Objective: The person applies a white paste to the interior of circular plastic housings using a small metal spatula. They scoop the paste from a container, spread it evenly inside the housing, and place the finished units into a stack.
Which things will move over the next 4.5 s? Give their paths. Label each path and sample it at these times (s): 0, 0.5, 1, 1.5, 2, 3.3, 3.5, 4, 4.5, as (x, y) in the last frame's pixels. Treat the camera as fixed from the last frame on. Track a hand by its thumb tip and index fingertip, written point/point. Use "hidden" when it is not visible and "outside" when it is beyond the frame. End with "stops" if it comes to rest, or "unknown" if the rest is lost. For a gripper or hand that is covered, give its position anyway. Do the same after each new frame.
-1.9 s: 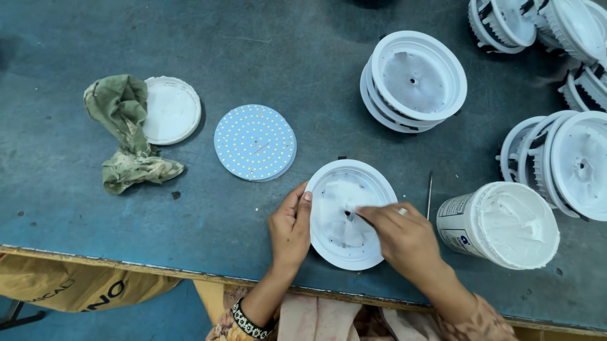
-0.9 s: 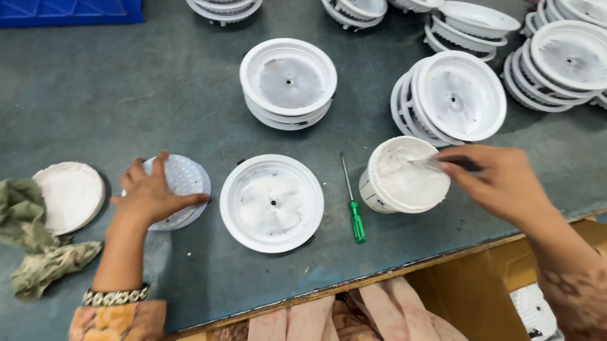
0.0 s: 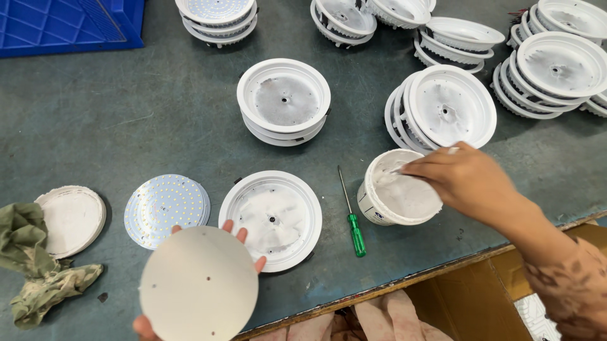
small metal spatula: (402, 170) (389, 201) (454, 189) (436, 208) (280, 296) (268, 283) (275, 295) (273, 276) (292, 290)
round LED board with metal back: (199, 284) (259, 268) (311, 268) (303, 265) (244, 279) (240, 279) (233, 275) (249, 269) (241, 271)
left hand: (132, 316)/(180, 224) (193, 289)/(243, 210) (256, 273)/(302, 213) (242, 275)/(285, 210) (183, 313)/(210, 229) (187, 307)/(218, 220) (183, 303)/(207, 224) (203, 292)/(223, 217) (188, 297)/(216, 221)
right hand: (423, 179)/(404, 169) (421, 204)/(401, 195) (463, 190)/(457, 178) (437, 207)/(434, 194) (309, 300)/(288, 299) (298, 283)/(278, 285) (304, 293)/(287, 295) (308, 268)/(287, 271) (322, 280)/(305, 286)

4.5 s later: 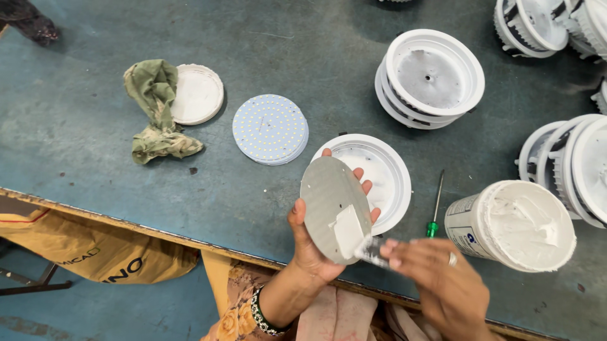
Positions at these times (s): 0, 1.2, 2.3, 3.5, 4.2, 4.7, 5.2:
small metal spatula: (376, 253) (377, 216) (357, 201) (361, 213) (365, 200) (351, 240) (373, 208)
round LED board with metal back: (336, 210) (336, 219) (335, 222) (330, 215) (327, 209) (318, 207) (321, 218)
left hand: (297, 204)/(327, 157) (289, 213)/(342, 157) (299, 219)/(343, 164) (287, 193)/(340, 157) (283, 194)/(333, 150) (276, 200)/(315, 151) (289, 232)/(311, 156)
right hand: (408, 261)/(393, 256) (398, 232)/(397, 218) (388, 216)/(374, 206) (380, 227)/(366, 221) (394, 213)/(382, 202) (376, 247)/(363, 240) (390, 222)/(383, 206)

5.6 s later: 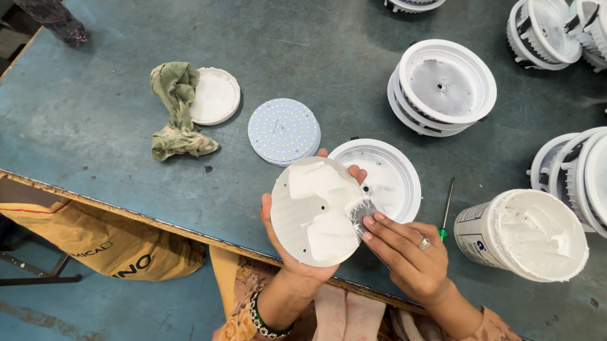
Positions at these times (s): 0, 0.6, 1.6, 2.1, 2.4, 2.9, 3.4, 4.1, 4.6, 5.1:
small metal spatula: (365, 217) (356, 215) (359, 240) (320, 236) (331, 257) (324, 234) (331, 240) (345, 199) (344, 219) (333, 231)
round LED board with metal back: (318, 211) (319, 211) (324, 207) (320, 209) (320, 208) (323, 215) (321, 210) (331, 221) (321, 217) (322, 215)
left hand: (263, 194)/(325, 155) (271, 199)/(324, 154) (299, 217)/(314, 153) (291, 213)/(309, 155) (283, 206)/(306, 154) (283, 213)/(316, 158) (275, 205)/(311, 154) (287, 222)/(329, 159) (276, 218)/(315, 156) (284, 219)/(314, 157)
right hand: (384, 236)/(370, 230) (381, 229)/(368, 225) (379, 248)/(370, 237) (341, 256)/(335, 246) (356, 269)/(347, 266) (359, 247)/(338, 238) (365, 254)/(348, 248) (379, 215)/(361, 207) (378, 237)/(361, 229) (364, 251)/(352, 242)

